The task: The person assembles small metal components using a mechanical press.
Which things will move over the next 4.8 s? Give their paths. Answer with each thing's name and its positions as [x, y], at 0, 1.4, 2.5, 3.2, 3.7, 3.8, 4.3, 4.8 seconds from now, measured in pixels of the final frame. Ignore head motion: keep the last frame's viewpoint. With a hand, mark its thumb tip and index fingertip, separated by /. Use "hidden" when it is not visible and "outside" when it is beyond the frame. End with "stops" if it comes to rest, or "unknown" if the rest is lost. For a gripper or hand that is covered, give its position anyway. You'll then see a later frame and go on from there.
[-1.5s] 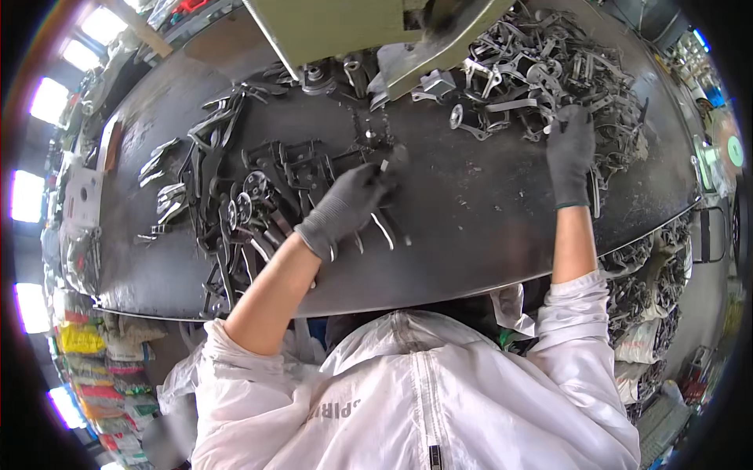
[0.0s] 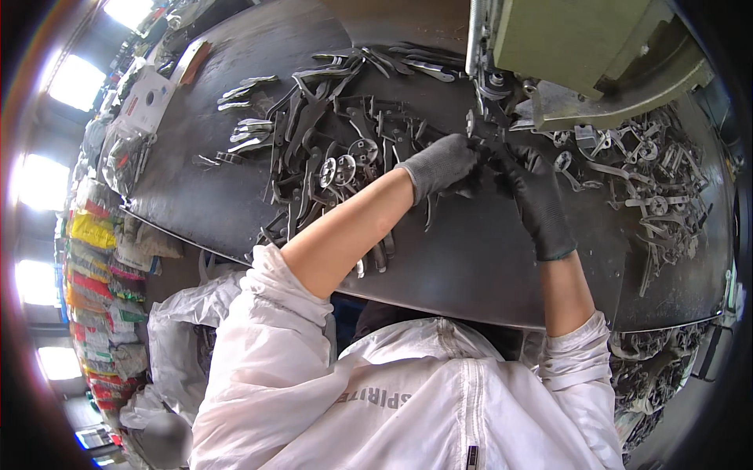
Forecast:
dark metal lever handle: [473, 155] [409, 212] [409, 212] [409, 212] [409, 212] [409, 212] hidden hidden
metal plier arm with round head: [497, 139] [435, 201] [435, 201] [435, 201] [435, 201] [435, 201] hidden hidden
dark metal lever handle: hidden [422, 147] [474, 148] [477, 167] [484, 176] [482, 185] [500, 202] [416, 218]
metal plier arm with round head: hidden [566, 137] [517, 145] [508, 148] [508, 151] [505, 160] [504, 165] hidden
dark metal lever handle: hidden hidden hidden hidden [315, 110] [312, 114] [516, 189] [459, 156]
left hand: [456, 164]/[463, 157] [448, 191]/[458, 169] [479, 150]/[480, 141] [377, 89]/[370, 87] [315, 111]/[318, 109] [304, 113]/[312, 106] [496, 212]/[503, 185] [460, 161]/[457, 160]
right hand: [502, 153]/[498, 154] [543, 140]/[540, 125] [515, 146]/[511, 138] [508, 160]/[503, 157] [507, 160]/[502, 158] [501, 164]/[496, 163] [518, 162]/[508, 157] [609, 181]/[622, 165]

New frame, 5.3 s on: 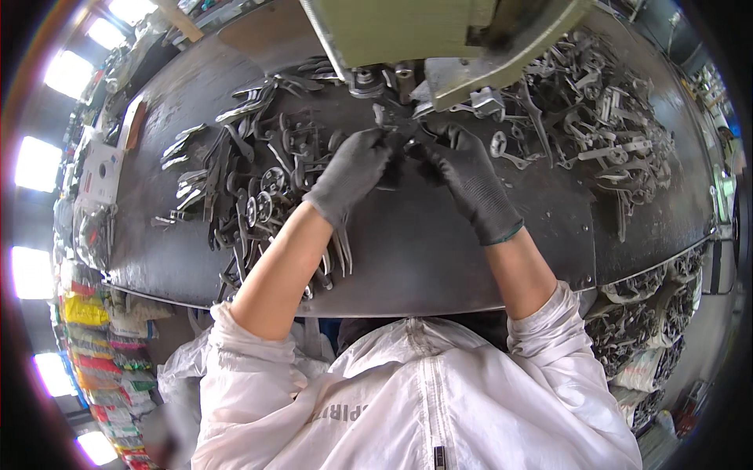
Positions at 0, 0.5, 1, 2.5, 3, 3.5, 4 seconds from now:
dark metal lever handle: [388, 147] [393, 166] [412, 180] [354, 235] stops
dark metal lever handle: hidden hidden [238, 135] [383, 142] [386, 167] [402, 181] [381, 171]
metal plier arm with round head: hidden hidden hidden [425, 123] [428, 135] [429, 145] [416, 147]
left hand: [397, 146]/[400, 137] [244, 136]/[251, 122] [235, 147]/[241, 134] [380, 147]/[405, 120] [274, 127]/[270, 126] [222, 181]/[231, 171] [229, 168]/[225, 167]
right hand: [424, 139]/[418, 135] [434, 150]/[431, 143] [432, 162]/[426, 156] [425, 138]/[420, 127] [433, 148]/[430, 144] [434, 154]/[429, 146] [422, 161]/[416, 151]

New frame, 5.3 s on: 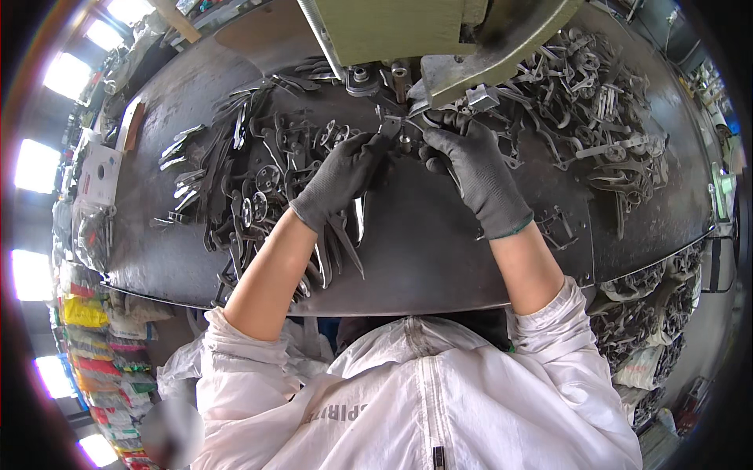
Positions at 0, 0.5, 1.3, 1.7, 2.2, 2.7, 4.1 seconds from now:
dark metal lever handle: [379, 147] [387, 149] [396, 180] [405, 182] [360, 228] stops
metal plier arm with round head: [424, 127] [418, 139] [419, 143] [427, 147] hidden hidden hidden
dark metal lever handle: hidden hidden [202, 153] [287, 161] [367, 153] [389, 142] [392, 163]
metal plier arm with round head: [544, 229] [544, 229] [544, 229] [544, 229] [546, 233] [440, 130] [426, 136]
left hand: [379, 149]/[391, 144] [376, 164]/[380, 154] [198, 140]/[206, 139] [280, 185]/[286, 143] [377, 173]/[372, 167] [384, 150]/[390, 143] [199, 195]/[199, 185]
right hand: [429, 131]/[425, 126] [418, 140]/[416, 138] [422, 151]/[418, 142] [427, 156]/[423, 149] [526, 243]/[529, 228] [453, 136]/[447, 129] [427, 150]/[423, 138]

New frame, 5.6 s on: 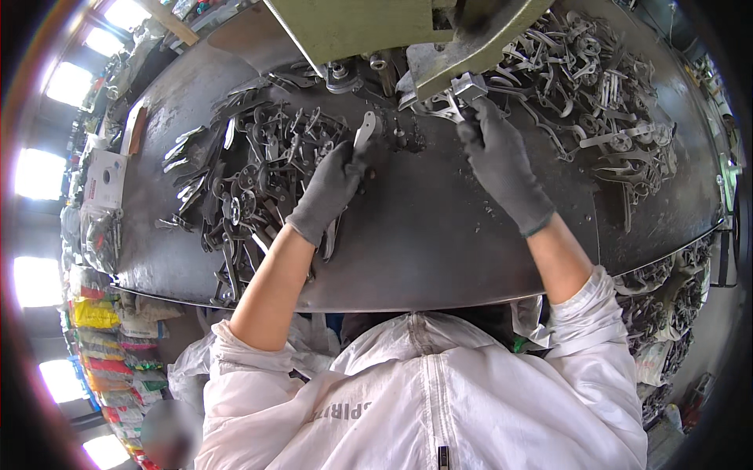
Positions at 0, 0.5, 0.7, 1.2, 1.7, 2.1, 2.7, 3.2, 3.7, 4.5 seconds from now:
dark metal lever handle: [361, 143] [388, 147] [389, 159] [388, 173] [399, 183] [411, 178] [333, 231] [333, 231] hidden hidden
metal plier arm with round head: [456, 114] [418, 131] [419, 127] [420, 134] [419, 141] [429, 140] hidden hidden hidden hidden
dark metal lever handle: hidden hidden hidden hidden [231, 93] [282, 137] [371, 162] [361, 143] [387, 140] [392, 166]
metal plier arm with round head: hidden hidden hidden hidden hidden hidden [531, 94] [492, 131] [421, 128] [425, 128]
left hand: [370, 153]/[368, 150] [381, 150]/[385, 142] [356, 132]/[352, 127] [259, 98]/[255, 99] [226, 93]/[234, 89] [285, 156]/[295, 150] [377, 168]/[376, 161] [364, 142]/[375, 150] [391, 159]/[397, 149] [194, 196]/[191, 190]
right hand: [461, 125]/[460, 102] [409, 132]/[405, 127] [419, 137]/[413, 134] [420, 139]/[417, 141] [422, 148]/[420, 149] [422, 150]/[418, 148] [528, 91]/[527, 90] [507, 141]/[499, 123] [416, 133]/[412, 129] [431, 141]/[428, 131]

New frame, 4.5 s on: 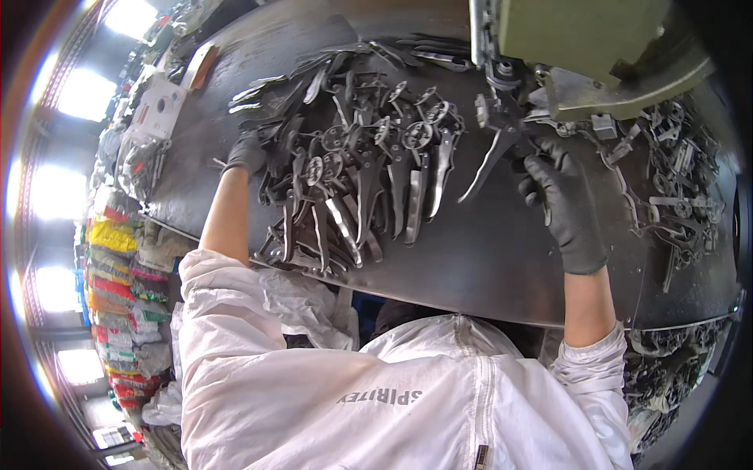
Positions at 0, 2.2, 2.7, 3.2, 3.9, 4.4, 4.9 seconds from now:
dark metal lever handle: hidden [474, 147] [479, 163] [499, 181] [501, 205] hidden hidden
metal plier arm with round head: hidden [509, 139] [516, 142] [521, 150] hidden hidden hidden
dark metal lever handle: hidden hidden hidden [269, 123] [527, 161] [443, 132] [481, 136]
metal plier arm with round head: hidden [629, 192] [629, 192] [629, 192] [629, 192] [611, 207] [531, 139]
left hand: [255, 145]/[253, 138] [473, 164]/[487, 138] [280, 137]/[271, 124] [283, 115]/[278, 109] [527, 189]/[518, 179] [461, 142]/[449, 133] [477, 145]/[487, 125]
right hand: [530, 155]/[526, 145] [513, 142]/[506, 141] [523, 148]/[517, 142] [521, 152]/[513, 147] [509, 165]/[508, 153] [595, 208]/[596, 194] [523, 145]/[517, 136]

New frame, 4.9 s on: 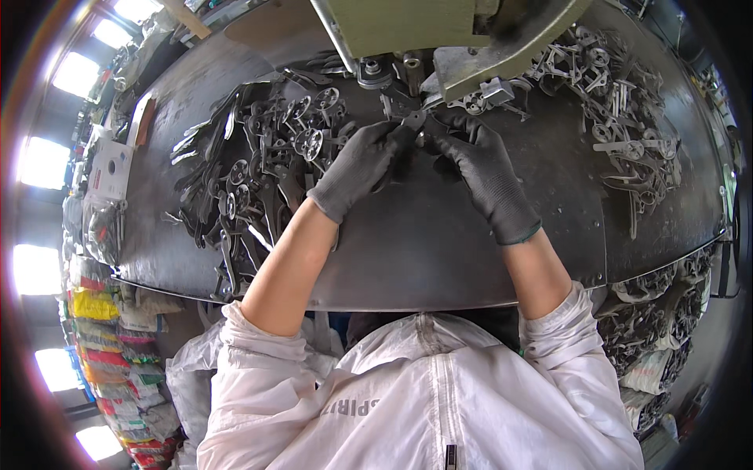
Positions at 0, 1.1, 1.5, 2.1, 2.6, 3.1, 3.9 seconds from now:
dark metal lever handle: [404, 135] [419, 179] [373, 168] [348, 236] stops
metal plier arm with round head: [440, 127] [428, 144] [427, 139] hidden hidden hidden hidden
dark metal lever handle: hidden hidden hidden [398, 175] [392, 144] [398, 147] [418, 180]
metal plier arm with round head: hidden hidden hidden [646, 133] [470, 126] [430, 132] [437, 147]
left hand: [395, 145]/[403, 124] [205, 190]/[209, 190] [154, 178]/[161, 169] [396, 194]/[404, 183] [390, 145]/[397, 145] [392, 156]/[395, 156] [200, 156]/[199, 154]
right hand: [439, 135]/[433, 126] [446, 156]/[443, 149] [427, 156]/[423, 142] [638, 120]/[646, 116] [461, 116]/[455, 94] [422, 131]/[419, 126] [436, 158]/[432, 152]

